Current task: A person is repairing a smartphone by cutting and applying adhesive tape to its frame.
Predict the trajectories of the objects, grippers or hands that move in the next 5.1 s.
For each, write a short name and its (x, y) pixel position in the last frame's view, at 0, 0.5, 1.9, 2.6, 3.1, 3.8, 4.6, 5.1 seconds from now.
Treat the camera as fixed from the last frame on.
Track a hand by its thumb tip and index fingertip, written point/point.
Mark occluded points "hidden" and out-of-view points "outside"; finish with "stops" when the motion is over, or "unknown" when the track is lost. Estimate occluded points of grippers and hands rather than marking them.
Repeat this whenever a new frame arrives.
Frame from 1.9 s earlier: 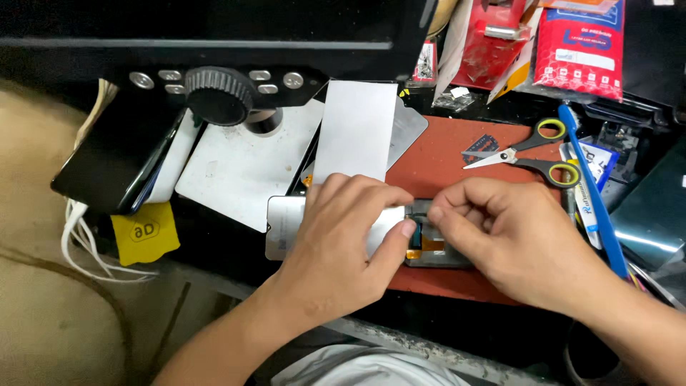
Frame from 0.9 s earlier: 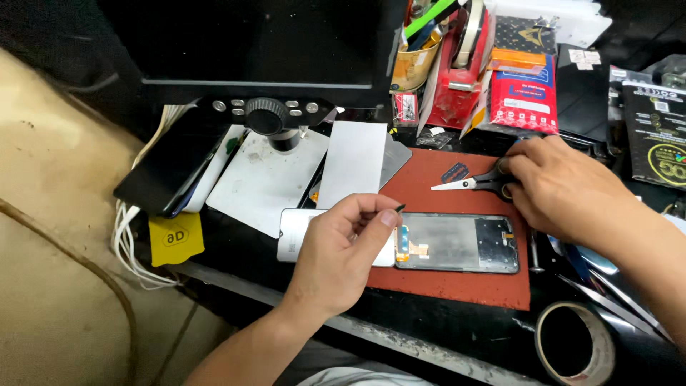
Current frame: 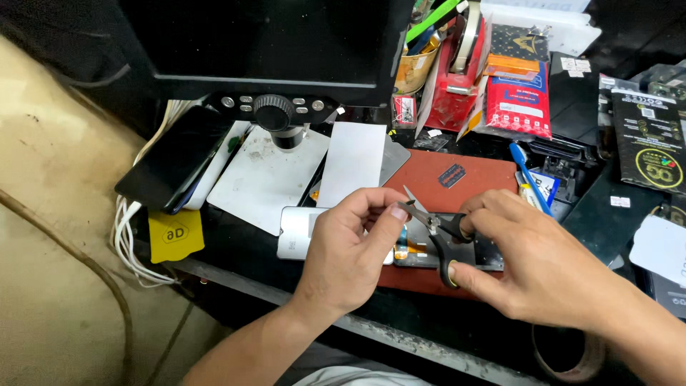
black and yellow-handled scissors: (436, 226) (453, 219) (494, 167) stops
small black tape strip: (408, 204) (409, 201) (402, 187) (408, 199) (400, 212) hidden hidden hidden
left hand: (399, 210)/(406, 205) (400, 203)/(407, 203) (397, 190)/(401, 189) (404, 204)/(391, 176) (383, 278)/(381, 207) stops
right hand: (450, 272)/(464, 241) (467, 250)/(480, 234) (432, 180)/(424, 171) (417, 195)/(413, 201) (410, 203)/(415, 212) (404, 208)/(411, 218) (411, 207)/(417, 219) (413, 206)/(414, 220)

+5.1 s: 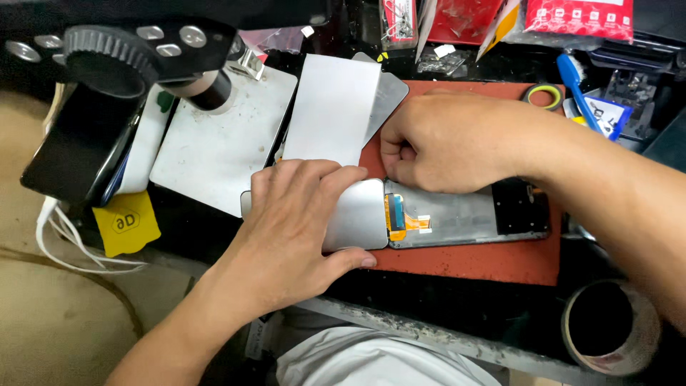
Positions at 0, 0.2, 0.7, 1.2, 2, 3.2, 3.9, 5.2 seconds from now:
black and yellow-handled scissors: (530, 96) (530, 96) (511, 112) (498, 123) (460, 213) (464, 227) (485, 194) (467, 205)
small black tape strip: hidden hidden (403, 191) (384, 194) (384, 210) (386, 223) (390, 213) (386, 210)
left hand: (373, 263)/(363, 175) (379, 259)/(362, 174) (386, 205)/(389, 207) (375, 207)/(380, 202) (373, 216)/(377, 218) (376, 235)/(379, 236) (372, 220)/(380, 222) (374, 222)/(378, 217)
right hand: (406, 164)/(409, 183) (411, 163)/(418, 179) (437, 180)/(432, 187) (537, 146)/(541, 105) (492, 276)/(504, 230) (507, 278)/(520, 252) (518, 244)/(530, 216) (511, 238)/(516, 198)

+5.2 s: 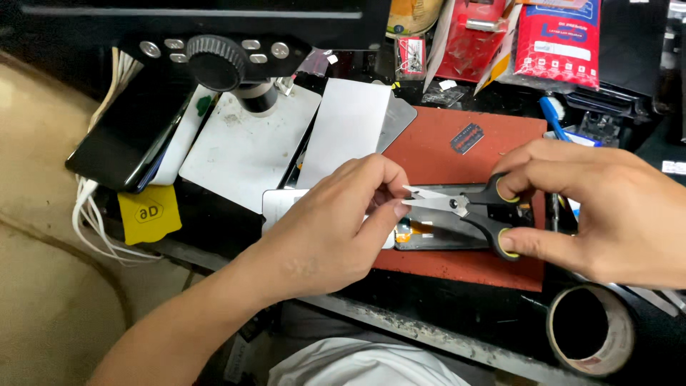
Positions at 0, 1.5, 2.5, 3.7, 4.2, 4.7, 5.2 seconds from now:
black and yellow-handled scissors: (467, 207) (474, 216) (478, 209) (497, 200) (580, 159) (570, 168) (471, 220)
small black tape strip: (405, 199) (413, 210) (416, 200) (460, 198) (471, 195) (468, 201) (443, 198)
left hand: (395, 209)/(398, 205) (398, 215)/(399, 214) (394, 206)/(399, 209) (432, 213)/(437, 209) (456, 210)/(463, 182) (457, 208)/(456, 207) (437, 206)/(443, 202)
right hand: (505, 235)/(509, 202) (518, 243)/(525, 212) (515, 243)/(530, 207) (479, 221)/(512, 160) (489, 203)/(529, 138) (482, 216)/(523, 147) (469, 275)/(496, 245)

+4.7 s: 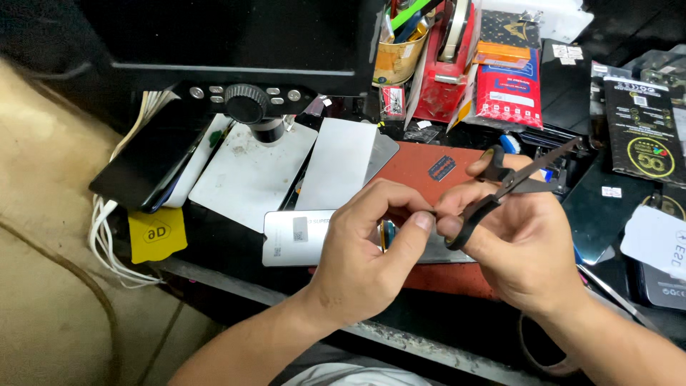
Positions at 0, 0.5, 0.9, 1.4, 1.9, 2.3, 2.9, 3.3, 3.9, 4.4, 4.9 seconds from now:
black and yellow-handled scissors: (506, 187) (440, 232) (436, 233) (435, 232) (442, 235) (476, 210) (493, 169) (485, 158) stops
small black tape strip: (434, 213) (412, 209) (408, 210) (407, 209) (407, 214) (398, 208) (393, 196) (398, 194) (398, 193) hidden hidden
gray spare screen panel: (384, 151) (384, 151) (384, 151) (384, 151) (384, 151) (384, 151) (384, 151) (384, 151) (384, 151) (377, 137) (379, 135)
left hand: (424, 217)/(423, 216) (408, 215)/(413, 212) (404, 215)/(408, 210) (402, 215)/(407, 209) (403, 219)/(406, 215) (393, 215)/(397, 218) (382, 198)/(393, 200) (387, 201)/(397, 197) (385, 212)/(384, 192) (375, 272)/(364, 195) (378, 275)/(356, 217)
right hand: (446, 226)/(475, 173) (442, 281)/(463, 256) (440, 282)/(461, 259) (442, 276)/(460, 257) (456, 277)/(469, 258) (484, 256)/(497, 228) (510, 186)/(493, 174) (412, 196)/(408, 200) (408, 189)/(410, 200) (392, 196)/(401, 208) (390, 198)/(398, 210)

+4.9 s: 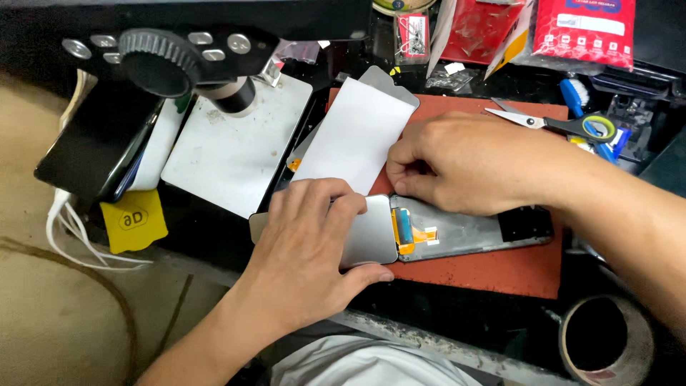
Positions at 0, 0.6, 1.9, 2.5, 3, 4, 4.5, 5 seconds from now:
black and yellow-handled scissors: (542, 123) (542, 123) (542, 123) (542, 123) (542, 123) (548, 113) (460, 263) (454, 267)
small black tape strip: hidden hidden hidden (409, 214) (400, 238) (369, 276) (376, 291) (371, 282)
left hand: (390, 276)/(361, 209) (390, 276)/(356, 209) (395, 277)/(360, 205) (401, 236)/(401, 227) (387, 251)/(392, 239) (352, 284)/(358, 275) (356, 295)/(367, 284) (354, 291)/(361, 278)
right hand: (406, 182)/(417, 197) (407, 179)/(414, 195) (406, 188)/(412, 197) (420, 220)/(424, 226) (541, 160)/(531, 146) (573, 163)/(591, 135) (500, 317)/(512, 264) (495, 312)/(508, 269)

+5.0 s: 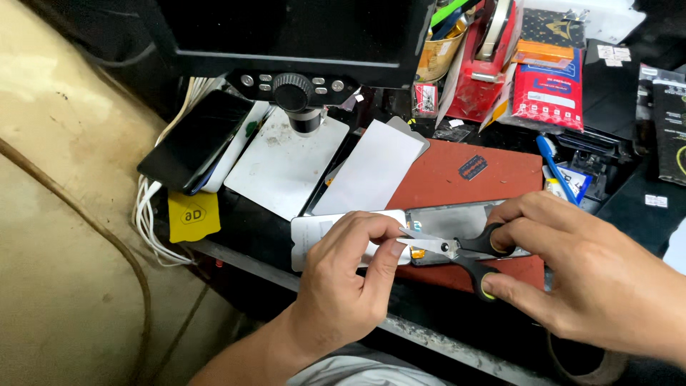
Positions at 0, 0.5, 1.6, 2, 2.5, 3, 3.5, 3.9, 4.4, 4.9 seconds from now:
black and yellow-handled scissors: (458, 251) (464, 251) (431, 256) (431, 255) (438, 251) (521, 175) (543, 150) stops
small black tape strip: (404, 236) (410, 241) (400, 219) (399, 219) (399, 219) (403, 202) (422, 200) (418, 198) hidden hidden
left hand: (393, 241)/(397, 234) (399, 242)/(401, 240) (394, 230)/(399, 224) (395, 232)/(398, 224) (394, 228)/(399, 223) (390, 217)/(407, 208) (412, 206)/(419, 205) (408, 209)/(411, 195) (368, 274)/(370, 202) (366, 281)/(364, 211)
right hand: (488, 287)/(497, 254) (496, 281)/(506, 252) (437, 307)/(448, 288) (438, 306)/(449, 288) (452, 290)/(459, 282) (550, 203)/(567, 168) (455, 201)/(446, 195) (428, 195)/(434, 202) (425, 197)/(428, 209) (422, 200)/(429, 216)

